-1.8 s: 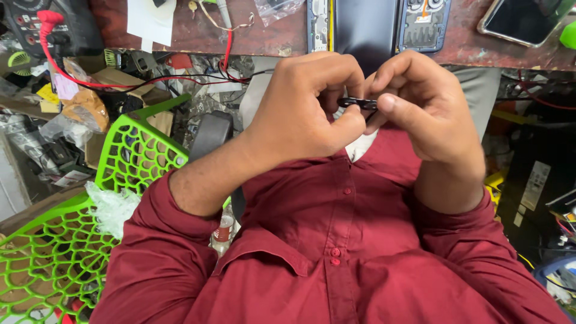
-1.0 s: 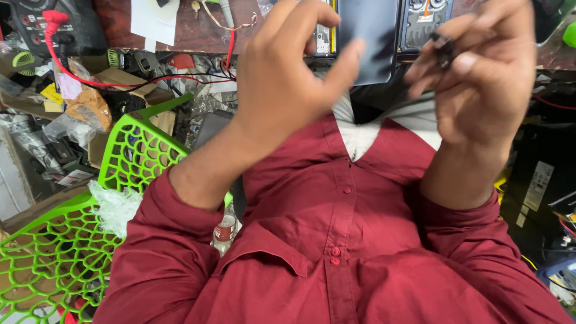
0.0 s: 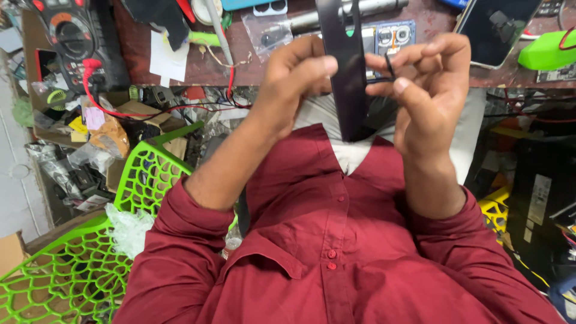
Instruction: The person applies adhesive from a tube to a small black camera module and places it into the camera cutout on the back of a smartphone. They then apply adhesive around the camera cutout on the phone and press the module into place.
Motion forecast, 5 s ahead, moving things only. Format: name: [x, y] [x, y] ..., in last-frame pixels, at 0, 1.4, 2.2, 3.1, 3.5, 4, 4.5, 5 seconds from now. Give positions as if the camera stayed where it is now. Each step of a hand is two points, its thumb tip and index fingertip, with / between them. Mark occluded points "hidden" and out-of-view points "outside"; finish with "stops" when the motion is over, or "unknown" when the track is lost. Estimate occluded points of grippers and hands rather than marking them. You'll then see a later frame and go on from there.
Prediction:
small black camera lens module: [389, 67] [381, 68] [391, 77] [374, 71] [372, 71] [369, 75] stops
black phone back cover: [347, 65] [373, 93] [381, 99] [369, 90] [373, 98] [371, 102] stops
left hand: [329, 62]/[332, 63] [379, 140]/[352, 49] [370, 139]/[355, 55] [353, 79]/[351, 60] [349, 78]/[356, 74] [350, 78]/[357, 79] [354, 82]/[361, 79] [354, 86]/[357, 78]
right hand: [399, 78]/[431, 47] [392, 83]/[381, 73] [403, 90]/[394, 65] [394, 76]/[409, 36] [389, 75]/[407, 41] [389, 78]/[404, 45] [392, 81]/[406, 54] [388, 82]/[406, 56]

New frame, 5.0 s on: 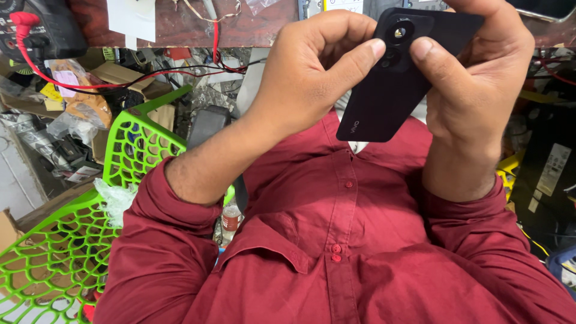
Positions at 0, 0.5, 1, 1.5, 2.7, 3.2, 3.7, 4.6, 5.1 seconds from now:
small black camera lens module: [395, 43] [394, 41] [391, 41] [392, 41] [379, 18] [394, 35] [413, 56] [389, 58] [381, 37]
black phone back cover: [399, 76] [395, 75] [390, 77] [394, 75] [382, 57] [326, 30] [365, 23] [368, 41] [347, 24]
left hand: [376, 53]/[380, 42] [376, 47]/[377, 38] [374, 47]/[378, 36] [375, 48]/[376, 43] [347, 22]/[356, 22] [260, 6]/outside [374, 67]/[406, 58] [369, 60]/outside [357, 40]/outside
right hand: [421, 47]/[448, 10] [412, 45]/[447, 4] [407, 43]/outside [411, 42]/outside [441, 26]/outside [528, 17]/[542, 10] [480, 47]/[464, 29] [423, 51]/[438, 33] unknown

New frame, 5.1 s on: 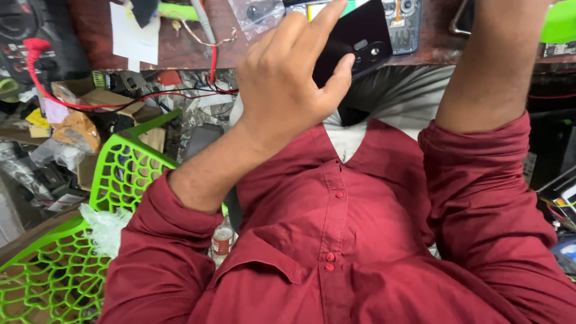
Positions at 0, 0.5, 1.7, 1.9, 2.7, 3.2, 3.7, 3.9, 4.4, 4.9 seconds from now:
small black camera lens module: [367, 56] [357, 125] [316, 93] [312, 78] [313, 80] [315, 79] [316, 81] [317, 81] [316, 82] hidden
black phone back cover: [337, 45] [335, 103] [307, 77] [296, 64] [300, 66] [302, 66] [306, 68] [307, 68] [310, 67] [313, 67]
white adhesive tube: hidden [465, 44] [492, 73] [401, 124] [368, 119] [366, 120] [359, 126] stops
left hand: [346, 59]/[340, 1] [350, 39]/[350, 20] [279, 31]/[277, 45] [258, 25]/[260, 47] [259, 35]/[259, 59] [260, 36]/[262, 57] unknown

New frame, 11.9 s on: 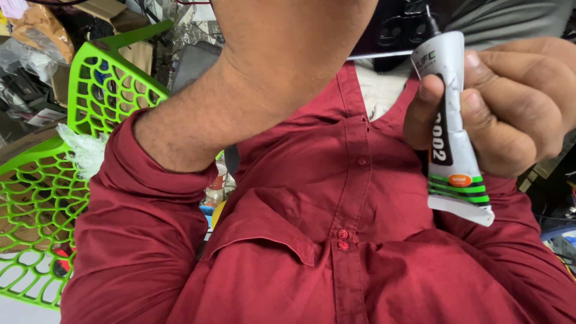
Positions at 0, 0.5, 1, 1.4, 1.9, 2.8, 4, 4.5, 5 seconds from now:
small black camera lens module: hidden hidden [417, 104] [422, 237] [425, 210] [416, 171] [461, 12] outside outside
black phone back cover: hidden hidden [419, 70] [434, 214] [436, 190] [414, 137] outside outside outside
white adhesive tube: [448, 121] [461, 123] outside outside outside outside hidden hidden hidden
small white tube cap with pin: hidden hidden hidden [544, 113] [543, 89] outside hidden hidden hidden
right hand: [432, 75]/[466, 97] [436, 69]/[479, 91] outside outside outside outside unknown

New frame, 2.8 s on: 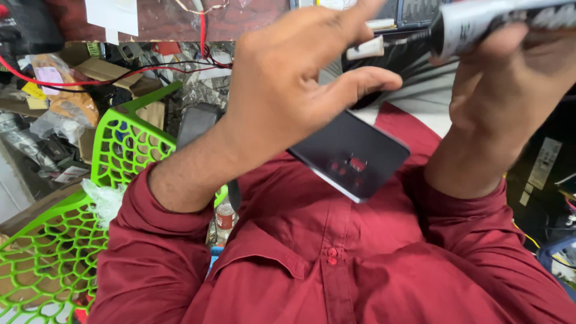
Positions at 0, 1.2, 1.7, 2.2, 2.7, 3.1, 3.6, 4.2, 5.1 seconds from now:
small black camera lens module: [347, 175] [372, 64] outside outside hidden hidden hidden hidden hidden
black phone back cover: [342, 151] [347, 52] [359, 34] [373, 20] [377, 33] [383, 33] [387, 33] [392, 40] [391, 53]
left hand: [384, 80]/[365, 25] [323, 19]/[325, 14] outside [343, 11]/outside [349, 53]/[334, 56] [356, 58]/[341, 58] [359, 64]/[347, 55] [360, 72]/[350, 59] [354, 62]/[351, 42]

